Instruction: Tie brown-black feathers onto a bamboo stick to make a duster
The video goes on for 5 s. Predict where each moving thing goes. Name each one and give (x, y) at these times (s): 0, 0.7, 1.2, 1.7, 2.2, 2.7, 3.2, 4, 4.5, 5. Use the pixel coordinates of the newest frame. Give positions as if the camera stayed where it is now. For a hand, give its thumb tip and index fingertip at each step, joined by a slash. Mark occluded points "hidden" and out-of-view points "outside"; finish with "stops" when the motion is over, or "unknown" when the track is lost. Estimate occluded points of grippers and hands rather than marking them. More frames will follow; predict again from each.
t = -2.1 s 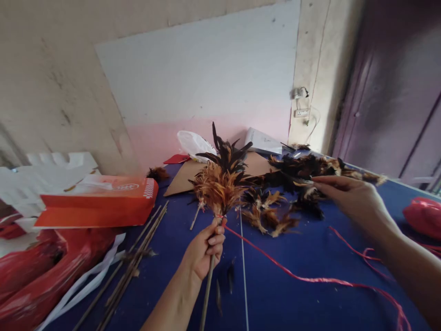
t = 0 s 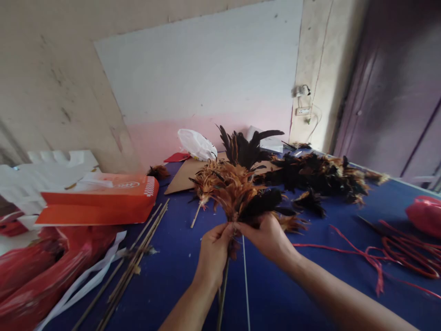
feather duster on bamboo stick: (233, 196) (233, 194) (234, 194) (224, 196) (226, 196) (232, 197) (239, 199) (235, 197) (240, 195) (246, 195)
red binding string: (331, 248) (323, 245) (319, 247) (322, 249) (259, 232) (244, 228) (341, 252) (322, 246) (319, 242) (320, 241)
black feather tuft: (262, 203) (251, 195) (253, 197) (272, 200) (293, 196) (293, 196) hidden hidden hidden hidden
brown feather tuft: (292, 223) (292, 223) (292, 223) (292, 223) (278, 221) (269, 204) (254, 200) (245, 203) (252, 203) (258, 204)
left hand: (235, 223)/(240, 230) (237, 223)/(239, 232) (234, 220)/(237, 224) (226, 218)/(229, 221) (228, 220)/(231, 223) (234, 222)/(235, 227) (240, 225)/(244, 235) (233, 220)/(233, 235) (235, 225)/(237, 237) (238, 229)/(241, 236)
right hand: (238, 222)/(239, 229) (236, 219)/(239, 223) (236, 220)/(238, 226) (258, 204)/(259, 215) (285, 230)/(281, 233) (261, 222)/(256, 226) (248, 228)/(246, 232) (235, 223)/(235, 225) (237, 222)/(243, 229) (238, 223)/(243, 230)

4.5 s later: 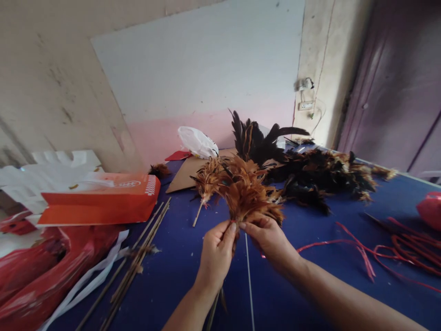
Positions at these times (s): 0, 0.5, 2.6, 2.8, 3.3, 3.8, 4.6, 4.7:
feather duster on bamboo stick: (243, 193) (248, 193) (317, 264) (312, 257) (255, 198) (243, 196) stops
red binding string: (327, 243) (328, 241) (271, 234) (268, 232) (259, 221) (247, 231) (252, 265) (251, 273)
left hand: (237, 224)/(240, 237) (241, 229)/(243, 236) (251, 263)/(272, 249) (254, 256)/(269, 252) (245, 232)/(240, 241) (237, 224)/(233, 232) (242, 225)/(241, 232) (240, 225)/(240, 226)
right hand: (239, 221)/(246, 228) (240, 223)/(246, 230) (274, 213)/(274, 214) (278, 205)/(277, 204) (261, 248)/(253, 235) (251, 231)/(252, 246) (251, 233)/(249, 247) (248, 234)/(247, 249)

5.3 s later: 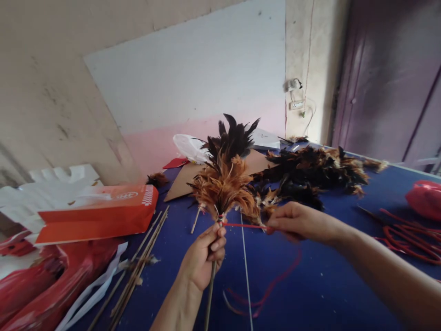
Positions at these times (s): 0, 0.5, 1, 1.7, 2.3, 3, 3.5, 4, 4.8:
feather duster on bamboo stick: (223, 193) (223, 194) (220, 194) (221, 194) (221, 193) (219, 195) (228, 196) (237, 198) (240, 201)
red binding string: (289, 257) (301, 239) (293, 240) (284, 250) (289, 249) (269, 246) hidden hidden (336, 313)
golden-brown feather tuft: (254, 217) (254, 217) (254, 217) (251, 215) (252, 204) (241, 190) (242, 202) (252, 203) (253, 204)
left hand: (220, 226)/(218, 230) (222, 229)/(221, 230) (219, 229)/(219, 228) (221, 229)/(221, 225) (219, 228)/(220, 227) (221, 229)/(222, 225) (229, 228)/(232, 225) (234, 229)/(236, 229) (238, 230)/(241, 230)
right hand: (269, 223)/(269, 237) (297, 212)/(296, 215) (279, 205)/(276, 206) (264, 224)/(265, 226) (264, 218)/(265, 221) (248, 210)/(250, 215) (236, 224)/(241, 230) (236, 228)/(235, 228) (241, 235)/(233, 223)

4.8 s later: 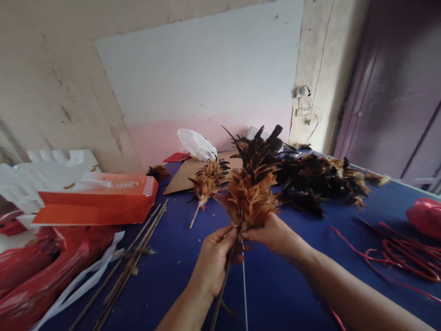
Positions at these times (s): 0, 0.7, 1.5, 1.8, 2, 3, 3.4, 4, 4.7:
feather duster on bamboo stick: (245, 200) (245, 197) (249, 196) (249, 194) (244, 194) (261, 196) (263, 218) (259, 204) (264, 205)
red binding string: (336, 318) (270, 255) hidden hidden hidden (309, 328) (220, 196) (223, 221) (231, 220)
left hand: (241, 229)/(243, 229) (238, 228)/(240, 231) (238, 227)/(243, 233) (239, 227)/(244, 229) (235, 226)/(239, 223) (232, 239)/(244, 244) (235, 238)/(242, 240) (239, 235)/(240, 249) (244, 240)/(243, 251)
right hand: (243, 233)/(236, 221) (238, 227)/(245, 233) (240, 227)/(238, 224) (240, 227)/(241, 228) (237, 224)/(237, 226) (229, 243)/(230, 259) (204, 163)/(197, 172) (268, 271)/(254, 272) (247, 240)/(245, 247)

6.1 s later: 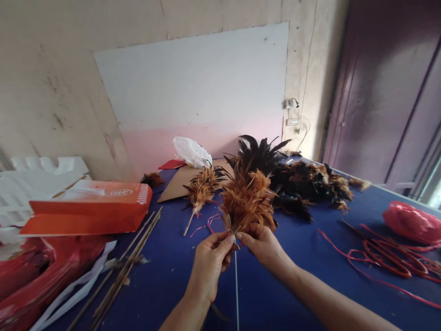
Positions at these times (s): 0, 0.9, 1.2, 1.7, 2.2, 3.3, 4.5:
feather duster on bamboo stick: (245, 204) (246, 204) (247, 203) (229, 199) (216, 196) stops
red binding string: (209, 223) (208, 225) (199, 242) (238, 291) (280, 253) stops
tan and dark feather tuft: hidden hidden hidden (263, 206) (263, 208) (275, 195) (285, 197)
small brown feather clump: hidden hidden hidden (262, 222) (262, 222) (274, 217) (267, 223)
left hand: (234, 234)/(233, 237) (235, 236)/(235, 237) (234, 234)/(233, 242) (221, 227)/(221, 237) (212, 226)/(214, 232) (211, 229)/(214, 229) (212, 231)/(213, 229)
right hand: (236, 232)/(240, 239) (236, 232)/(235, 238) (237, 233)/(237, 245) (239, 251)/(237, 262) (274, 211)/(276, 217) (273, 202)/(277, 204) (277, 202)/(280, 201)

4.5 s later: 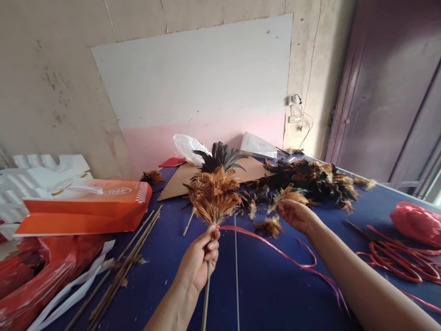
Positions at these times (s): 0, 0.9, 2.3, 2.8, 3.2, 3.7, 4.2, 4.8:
feather duster on bamboo stick: (216, 199) (218, 198) (224, 193) (232, 193) (233, 194) (237, 191) (237, 189) (243, 199)
red binding string: (283, 254) (275, 255) (312, 261) (314, 264) (313, 265) (309, 264) (310, 266) (306, 275)
tan and dark feather tuft: (288, 197) (255, 204) (244, 209) (246, 209) (245, 208) (250, 209) (249, 209) (251, 217)
left hand: (212, 232)/(213, 231) (214, 229)/(219, 229) (221, 227)/(224, 241) (224, 229)/(228, 240) (224, 229)/(228, 237) (226, 229)/(232, 238) (222, 231)/(227, 236) (221, 234)/(228, 225)
right hand: (279, 202)/(283, 201) (243, 221)/(239, 214) (226, 230)/(230, 231) (228, 229)/(234, 236) (226, 227)/(229, 233) (228, 228)/(233, 238) (226, 229)/(228, 237) (223, 236)/(221, 244)

